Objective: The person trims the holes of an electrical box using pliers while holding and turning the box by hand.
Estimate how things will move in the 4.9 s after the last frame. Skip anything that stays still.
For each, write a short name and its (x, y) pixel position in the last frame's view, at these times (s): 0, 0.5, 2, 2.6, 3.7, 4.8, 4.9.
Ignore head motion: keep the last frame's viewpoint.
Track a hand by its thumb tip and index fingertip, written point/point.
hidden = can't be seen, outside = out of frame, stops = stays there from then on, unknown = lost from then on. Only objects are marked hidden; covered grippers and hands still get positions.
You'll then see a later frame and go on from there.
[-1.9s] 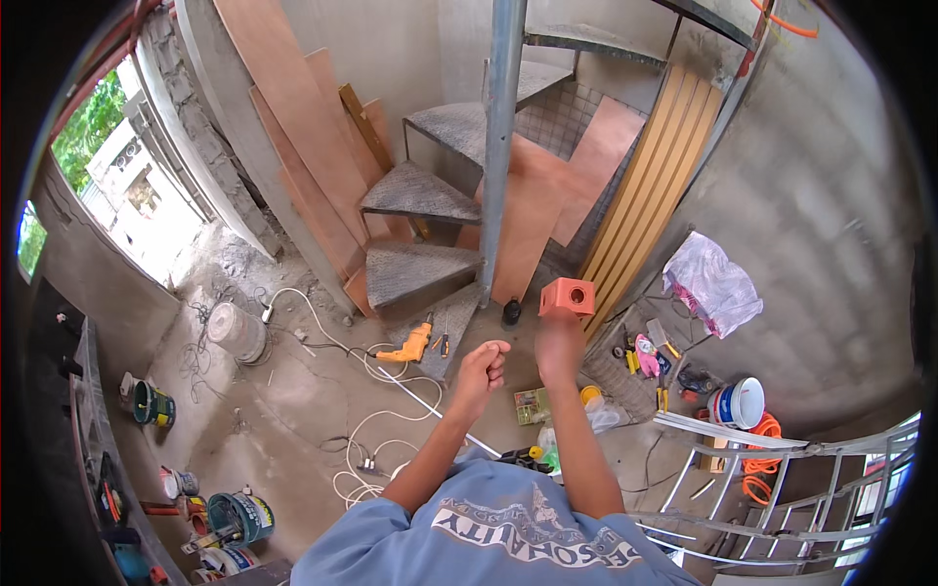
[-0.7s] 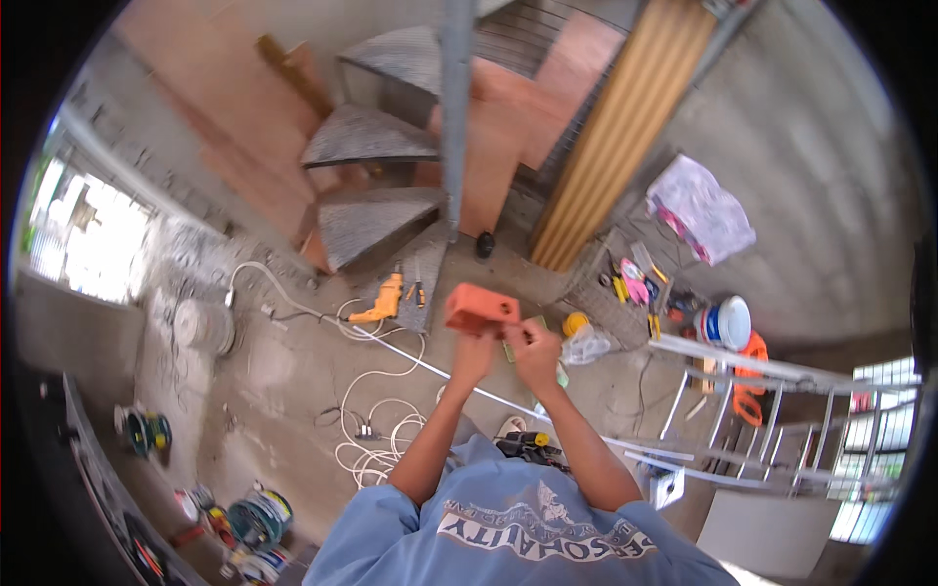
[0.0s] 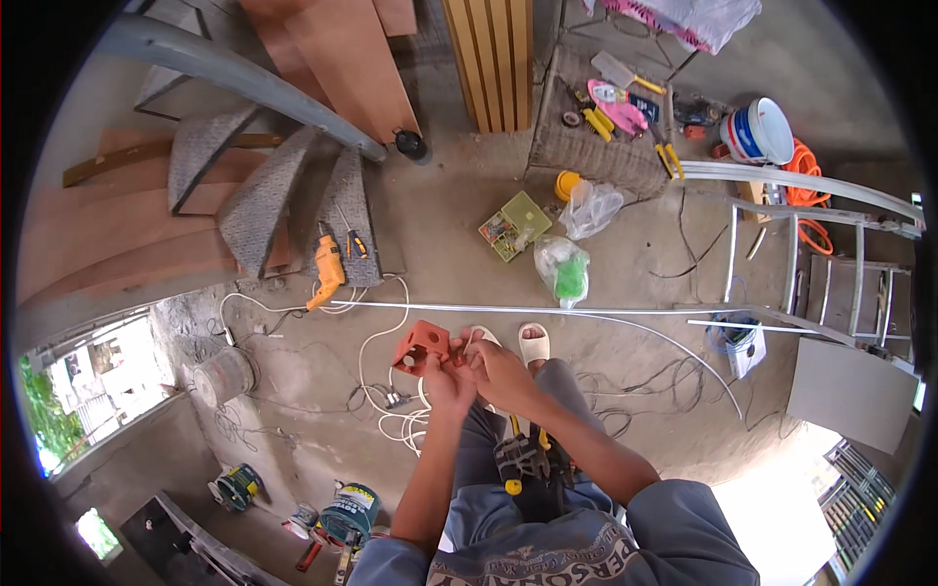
orange electrical box: (421, 347) (460, 278) (450, 292) (458, 302) (418, 315) stops
large yellow-handled cutting pliers: (667, 155) (667, 155) (667, 155) (667, 155) (667, 155) (641, 196) (639, 199)
left hand: (435, 346)/(456, 344) (472, 276)/(485, 269) (444, 304)/(433, 298) (455, 322)/(442, 298) (421, 333)/(403, 318) (415, 349)/(414, 320) (413, 341)/(414, 312)
right hand: (472, 373)/(472, 353) (489, 286)/(491, 279) (469, 302)/(471, 297) (479, 294)/(477, 288) (557, 398)/(541, 411) unknown

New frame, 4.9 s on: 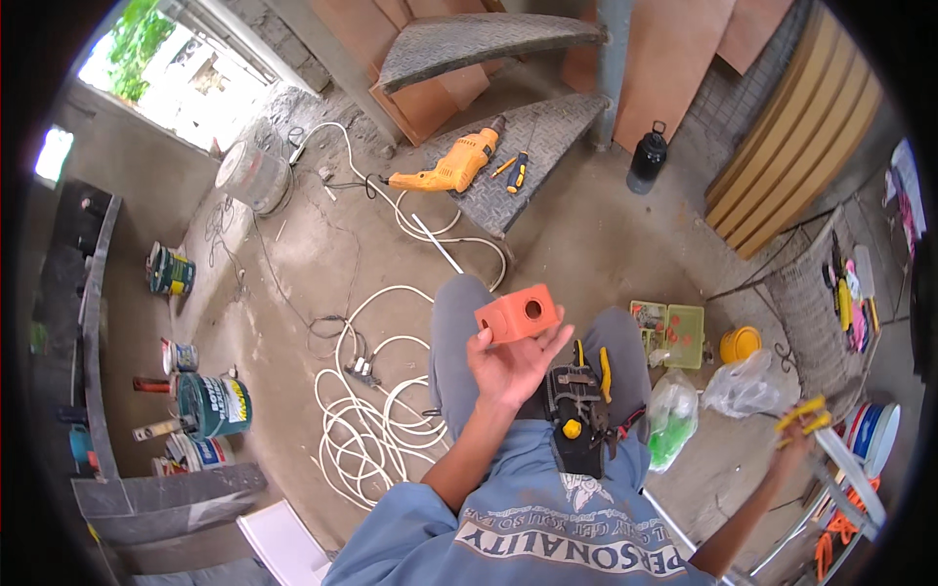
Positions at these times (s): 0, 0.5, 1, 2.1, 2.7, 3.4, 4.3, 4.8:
orange electrical box: (516, 314) (507, 321) (496, 336) (473, 331) (465, 330) (474, 334) (482, 340) (486, 350)
large yellow-handled cutting pliers: (809, 409) (574, 420) (553, 436) (544, 443) (544, 434) (554, 432) (560, 430) (558, 440)
left hand: (485, 330)/(522, 298) (472, 318)/(510, 293) (441, 347)/(507, 302) (416, 338)/(495, 290) (453, 328)/(496, 279) (463, 326)/(506, 284) (467, 338)/(509, 295) (473, 343)/(518, 302)
right hand: (795, 420)/(808, 404) (566, 455)/(561, 440) (552, 486)/(540, 455) (547, 490)/(543, 445) (556, 492)/(554, 440) (558, 487)/(554, 437) (574, 482)/(553, 433) (574, 490)/(551, 446)

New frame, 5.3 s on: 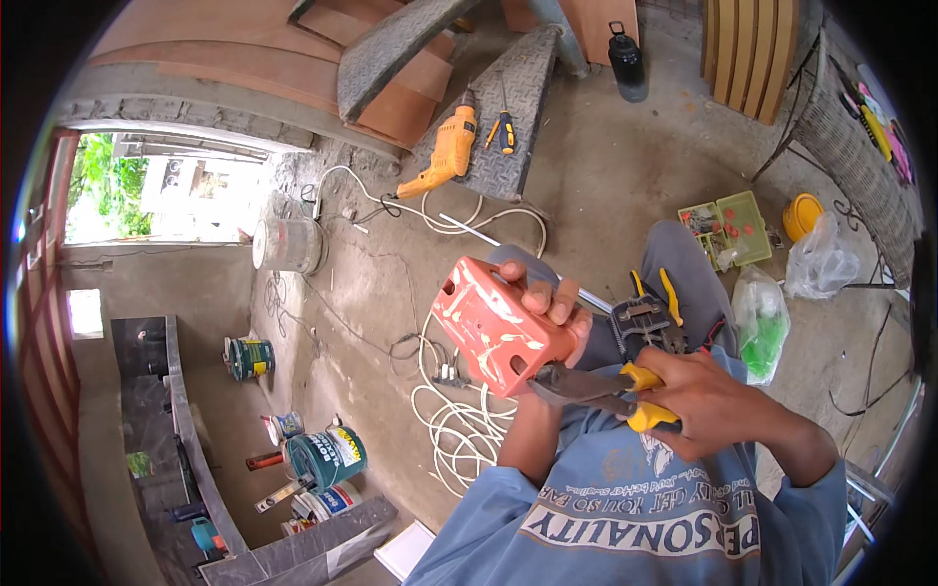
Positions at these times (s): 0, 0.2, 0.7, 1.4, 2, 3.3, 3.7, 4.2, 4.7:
orange electrical box: (498, 325) (491, 329) (504, 331) (463, 315) (470, 315) (462, 329) (472, 334) (473, 333) (483, 337)
large yellow-handled cutting pliers: (611, 391) (606, 378) (615, 378) (654, 377) (579, 405) (570, 419) stops
left hand: (473, 340)/(505, 266) (473, 342)/(492, 274) (484, 332)/(508, 281) (421, 353)/(462, 267) (417, 358)/(469, 263) (444, 365)/(471, 285) (446, 383)/(477, 289) (441, 375)/(480, 286) (451, 369)/(493, 291)
right hand: (656, 434)/(640, 409) (643, 416)/(649, 370) (641, 405)/(632, 357) (627, 426)/(644, 401) (622, 475)/(569, 436) (593, 475)/(556, 441) (593, 473)/(563, 458) (591, 461)/(554, 438) (589, 470)/(564, 460)

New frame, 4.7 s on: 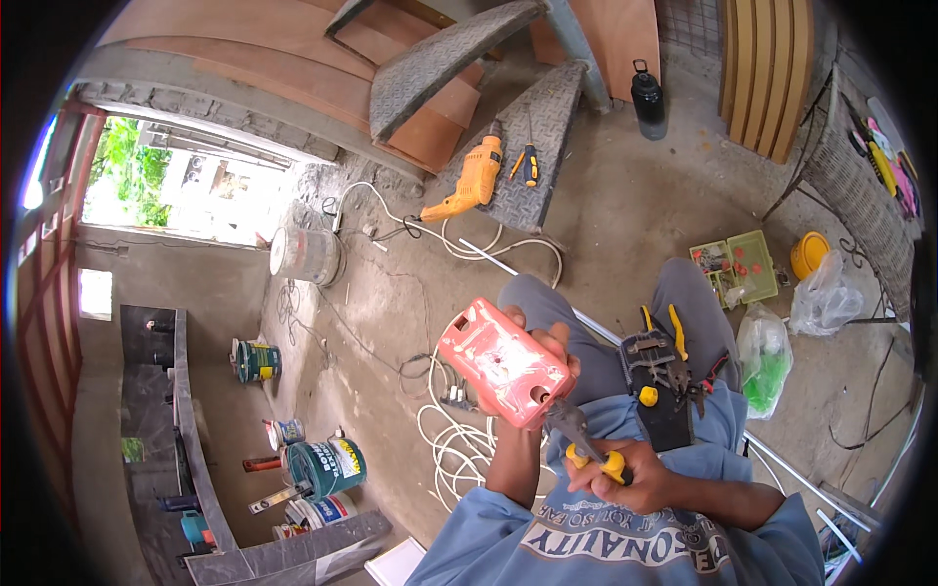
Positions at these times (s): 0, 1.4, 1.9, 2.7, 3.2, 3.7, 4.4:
orange electrical box: (503, 362) (483, 337) (526, 340) (548, 339) (531, 350) (527, 357) (516, 352)
large yellow-handled cutting pliers: (583, 445) (685, 377) (806, 355) (716, 417) (630, 410) (624, 417) (589, 401)
left hand: (470, 390)/(515, 320) (446, 372)/(482, 296) (491, 380)/(521, 300) (503, 392)/(560, 296) (508, 418)/(541, 304) (507, 397)/(540, 312) (494, 386)/(536, 312)
right hand: (592, 491)/(568, 482) (663, 410)/(676, 392) (796, 413)/(807, 399) (713, 460)/(710, 442) (662, 459)/(652, 419) (660, 459)/(641, 419) (616, 440)/(613, 419)

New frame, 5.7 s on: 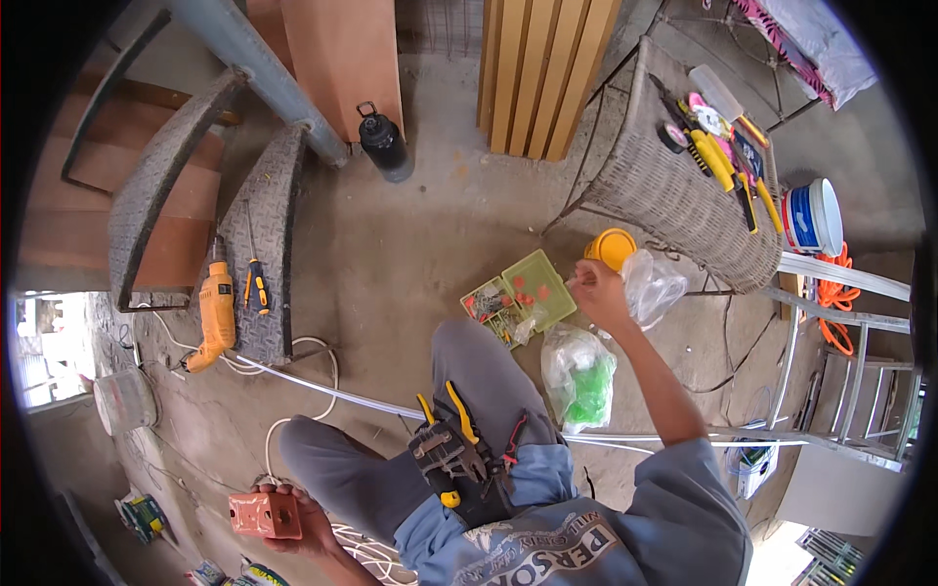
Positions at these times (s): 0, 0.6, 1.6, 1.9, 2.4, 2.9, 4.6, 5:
orange electrical box: (265, 514) (260, 522) (259, 488) (246, 505) (226, 532) (179, 585) hidden hidden
left hand: (268, 545)/(252, 486) (262, 547)/(238, 499) (288, 498)/(275, 446) (261, 515)/(238, 464) (256, 544)/(230, 498) outside unknown
right hand: (587, 277)/(593, 264) (596, 270)/(628, 248) (597, 541)/(548, 509) (518, 580)/(409, 557) outside/(131, 529) unknown

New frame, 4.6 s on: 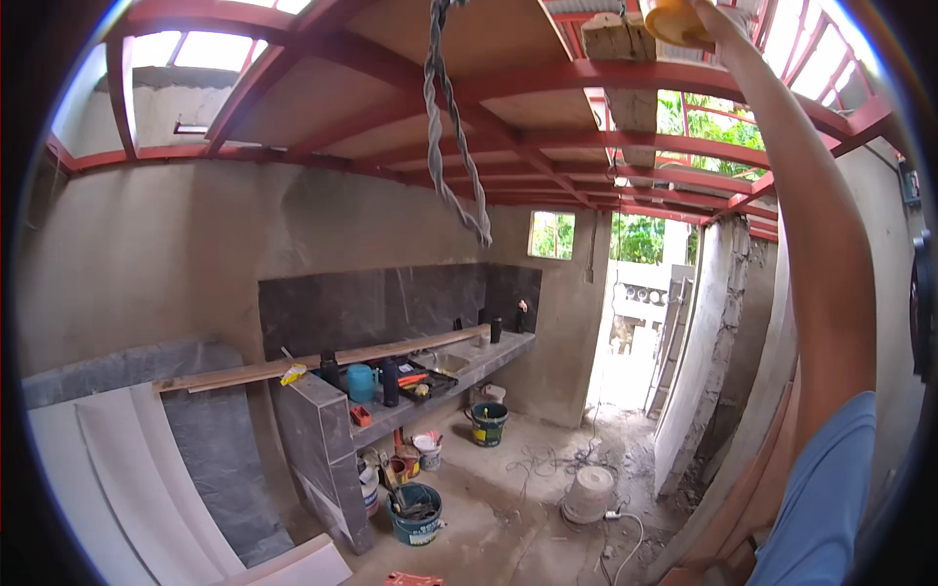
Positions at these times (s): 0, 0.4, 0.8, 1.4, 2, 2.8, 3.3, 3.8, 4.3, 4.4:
orange electrical box: (415, 580) outside outside outside outside outside outside outside outside outside
left hand: (437, 565)/(436, 546) outside/(437, 583) outside/(463, 585) outside outside outside outside outside outside outside
right hand: (726, 79)/(724, 65) (700, 219)/(700, 190) (677, 336)/(678, 301) outside unknown

